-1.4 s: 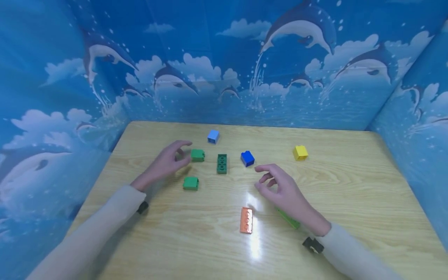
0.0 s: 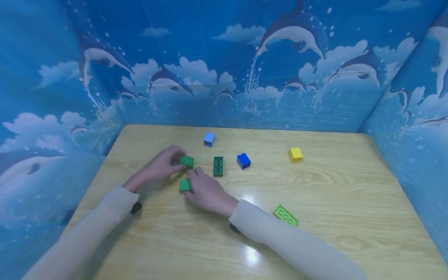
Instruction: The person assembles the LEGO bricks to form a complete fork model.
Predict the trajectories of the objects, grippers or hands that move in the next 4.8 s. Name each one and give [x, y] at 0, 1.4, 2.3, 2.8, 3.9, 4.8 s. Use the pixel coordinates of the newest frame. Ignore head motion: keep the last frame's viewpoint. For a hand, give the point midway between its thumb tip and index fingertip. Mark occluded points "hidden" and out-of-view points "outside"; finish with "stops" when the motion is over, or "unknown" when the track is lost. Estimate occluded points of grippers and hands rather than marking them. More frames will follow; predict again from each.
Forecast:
green square brick: [187, 162] [179, 170] stops
green square brick: [186, 186] [178, 162] stops
left hand: [185, 161] [177, 166] [177, 167] [177, 168] [178, 185] [236, 215]
right hand: [185, 183] [176, 162] [173, 161] [172, 161] [221, 163] [275, 202]

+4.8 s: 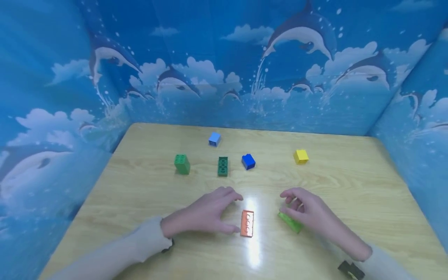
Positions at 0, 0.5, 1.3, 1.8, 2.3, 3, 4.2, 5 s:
orange flat plate: [247, 223] [246, 224] [245, 213] [239, 202] [236, 203] [234, 201] [235, 201] [238, 202]
lime green flat plate: [290, 220] [289, 217] [287, 212] [286, 209] [283, 208] [282, 207] [277, 206] [261, 205]
left hand: [240, 215] [253, 229] [249, 219] [245, 206] [239, 205] [236, 203] [229, 202] [231, 203]
right hand: [280, 203] [284, 216] [283, 212] [282, 205] [281, 205] [279, 204] [280, 208] [265, 205]

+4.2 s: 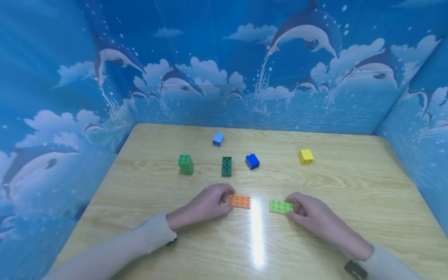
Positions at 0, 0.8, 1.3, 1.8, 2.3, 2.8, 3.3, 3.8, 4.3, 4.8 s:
lime green flat plate: [281, 207] [265, 206] stops
yellow square brick: [306, 156] [306, 156] [306, 156] [306, 156] [306, 156] [306, 156] [305, 157] [307, 155] [298, 167] [289, 179]
right hand: [284, 209] [269, 205] [269, 205] [269, 205] [268, 204] [307, 158] [312, 153] [306, 153] [299, 163] [291, 176]

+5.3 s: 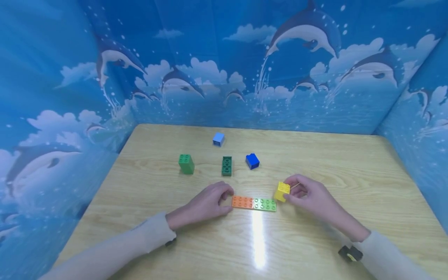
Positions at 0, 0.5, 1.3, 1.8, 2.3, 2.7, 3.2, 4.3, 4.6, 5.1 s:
yellow square brick: [282, 191] [276, 202] [274, 202] stops
dark blue square brick: [252, 161] [252, 161] [252, 161] [252, 161] [252, 161] [252, 161] [252, 161] [253, 163] [253, 170] [253, 177]
right hand: [284, 191] [278, 203] [276, 205] [276, 205] [275, 205] [273, 202] [273, 178] [247, 163] [248, 167] [250, 173]

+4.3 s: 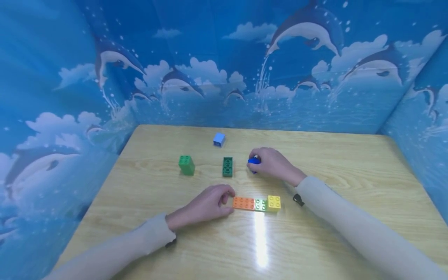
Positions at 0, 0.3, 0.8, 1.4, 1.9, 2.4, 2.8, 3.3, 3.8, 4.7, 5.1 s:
dark blue square brick: [254, 163] [254, 171] [254, 178] [257, 197] [257, 199] [258, 197] [257, 200] stops
left hand: [234, 204] [235, 205] [235, 204] [235, 204] [235, 204] [236, 205] [235, 205] [236, 205] [235, 201] [229, 141] [220, 133]
right hand: [248, 164] [249, 168] [251, 175] [254, 198] [255, 201] [256, 200] [255, 204] stops

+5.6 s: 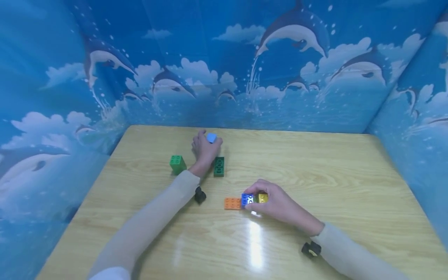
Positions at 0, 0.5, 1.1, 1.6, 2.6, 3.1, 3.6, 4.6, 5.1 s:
light blue square brick: [211, 138] [211, 138] [211, 141] [214, 140] [220, 164] [224, 185] [227, 197] [231, 199] [230, 200]
left hand: [211, 134] [211, 134] [207, 137] [212, 136] [218, 161] [224, 183] [227, 196] [232, 201] [232, 200]

